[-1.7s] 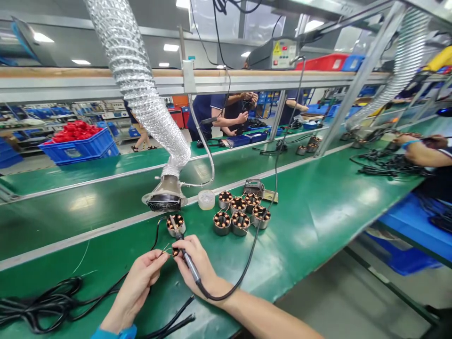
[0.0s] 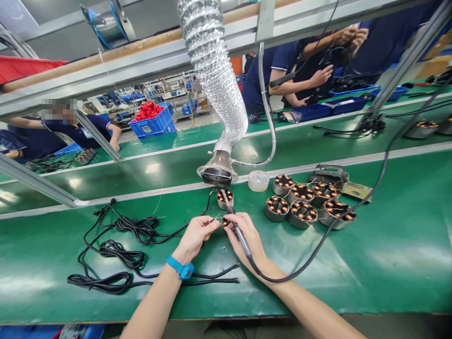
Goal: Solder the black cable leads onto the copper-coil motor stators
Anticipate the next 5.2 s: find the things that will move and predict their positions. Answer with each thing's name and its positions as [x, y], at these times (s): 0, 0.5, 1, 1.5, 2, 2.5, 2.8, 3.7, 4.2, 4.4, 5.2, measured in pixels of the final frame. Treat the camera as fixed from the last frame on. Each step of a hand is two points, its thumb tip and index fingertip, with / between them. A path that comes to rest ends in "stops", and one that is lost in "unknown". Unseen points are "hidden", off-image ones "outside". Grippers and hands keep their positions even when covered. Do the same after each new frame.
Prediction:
soldering iron: [242, 240] [241, 240] [241, 236] [240, 232] [240, 239] [241, 236] [241, 236] [239, 230] stops
right hand: [230, 227]/[225, 218] [230, 228]/[225, 219] [230, 225]/[225, 217] [226, 225]/[225, 215] [227, 226]/[224, 218] [229, 225]/[225, 216] [226, 225]/[225, 216] [228, 224]/[224, 212] stops

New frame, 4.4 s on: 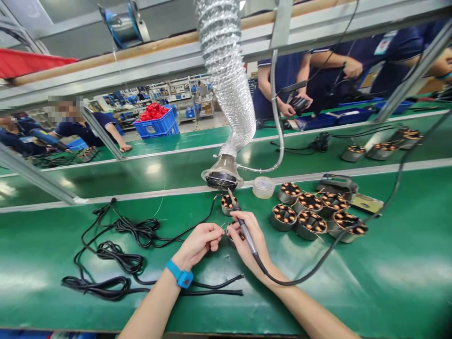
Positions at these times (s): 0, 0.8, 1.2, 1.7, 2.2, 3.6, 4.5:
soldering iron: [248, 237] [247, 238] [247, 239] [247, 240] [246, 241] [282, 241] [280, 237]
copper-coil motor stator: [234, 232] [232, 233] [232, 232] [233, 231] [232, 233] [234, 219] hidden
left hand: [225, 231]/[221, 236] [225, 228]/[221, 237] [227, 228]/[223, 234] [222, 226]/[220, 234] [225, 224]/[225, 227] [242, 231]/[242, 212] unknown
right hand: [233, 226]/[231, 215] [233, 226]/[231, 216] [233, 227]/[230, 217] [234, 227]/[231, 218] [233, 228]/[229, 219] [269, 220]/[268, 210] [265, 218]/[265, 209]

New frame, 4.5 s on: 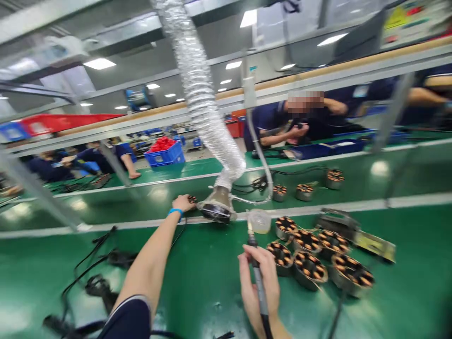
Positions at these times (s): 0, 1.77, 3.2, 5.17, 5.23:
soldering iron: [258, 281] [248, 282] [235, 283] hidden hidden
right hand: [245, 257]/[244, 248] [239, 260]/[235, 250] [225, 269]/[221, 255] unknown

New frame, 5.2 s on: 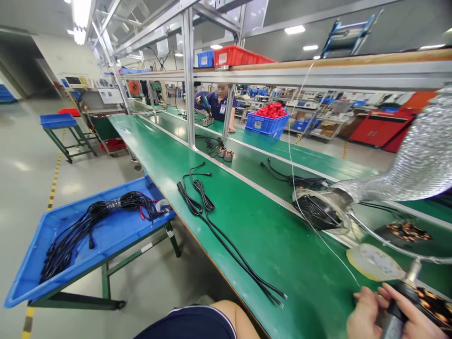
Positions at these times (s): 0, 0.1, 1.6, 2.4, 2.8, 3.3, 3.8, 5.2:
soldering iron: hidden hidden [401, 305] [416, 313] [411, 331] [405, 338] outside outside
thin silver solder wire: hidden hidden [310, 190] [335, 190] [359, 211] [376, 212] [393, 215] [271, 213]
copper-coil motor stator: hidden hidden [285, 178] [275, 179] [282, 186] [279, 202] [275, 231] [349, 310]
copper-coil motor stator: hidden hidden [309, 188] [309, 188] [306, 188] [295, 191] [317, 263] [370, 308]

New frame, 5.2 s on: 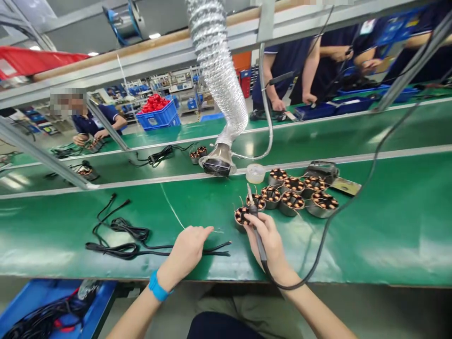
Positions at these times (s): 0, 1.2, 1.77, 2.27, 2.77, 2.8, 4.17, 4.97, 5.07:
soldering iron: [258, 235] [238, 217] [239, 214] [240, 211] [237, 213] [237, 213] [240, 208] [231, 210] [231, 208]
thin silver solder wire: [169, 202] [174, 159] [179, 151] [181, 154] stops
copper-coil motor stator: [243, 218] [226, 207] stops
left hand: [203, 236]/[212, 231] [217, 196]/[218, 212] [219, 200]/[220, 209] [218, 194]/[221, 201] [170, 238]/[171, 229] [169, 246]/[170, 234] [216, 203]/[218, 206] [215, 207]/[211, 208] [216, 209]/[212, 210]
right hand: [250, 225]/[244, 215] [229, 216]/[224, 203] [226, 214]/[225, 199] [225, 210]/[226, 197] unknown

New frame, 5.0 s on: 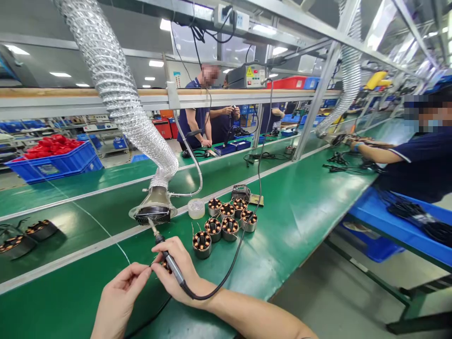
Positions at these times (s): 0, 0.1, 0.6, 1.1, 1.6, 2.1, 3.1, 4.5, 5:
soldering iron: [173, 266] [173, 262] [175, 259] [171, 258] [171, 260] [193, 250] [194, 244] [161, 264] [170, 257]
copper-coil motor stator: [165, 265] [166, 264] [167, 262] [161, 262] [159, 266] [160, 265] [160, 265] [153, 269] [160, 265]
left hand: [153, 271]/[149, 272] [154, 273]/[150, 276] [157, 272]/[152, 282] [153, 270]/[151, 278] [147, 257]/[147, 265] [148, 254]/[148, 262] [147, 253]/[148, 261] [149, 260]/[151, 267] [146, 262]/[147, 269]
right hand: [154, 270]/[152, 251] [156, 269]/[154, 251] [156, 268]/[151, 252] [154, 260]/[150, 249] [159, 252]/[150, 246] [172, 249]/[168, 256] [176, 242]/[171, 248] [153, 257]/[140, 252] [157, 257]/[147, 246]

